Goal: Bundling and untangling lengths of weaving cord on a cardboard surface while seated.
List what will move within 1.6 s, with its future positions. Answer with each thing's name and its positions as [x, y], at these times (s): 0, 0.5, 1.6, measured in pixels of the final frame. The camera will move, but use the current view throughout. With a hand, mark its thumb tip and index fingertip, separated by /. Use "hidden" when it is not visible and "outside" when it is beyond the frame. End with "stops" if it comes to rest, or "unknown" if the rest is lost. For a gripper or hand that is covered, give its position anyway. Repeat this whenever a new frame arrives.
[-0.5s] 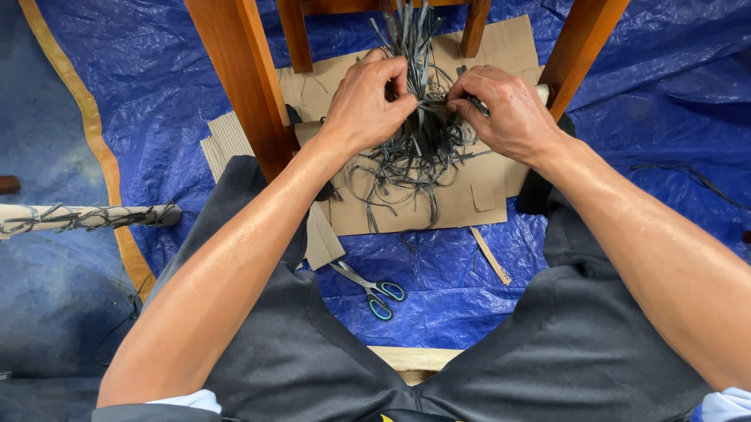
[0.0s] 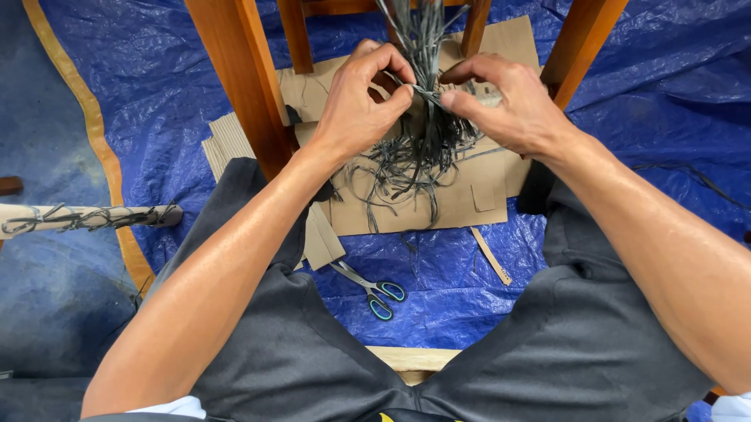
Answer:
bundle of dark grey weaving cord: [429, 93] [442, 81] [432, 83]
right hand: [449, 101]/[451, 83] [433, 101]/[443, 98] [426, 98]/[437, 90]

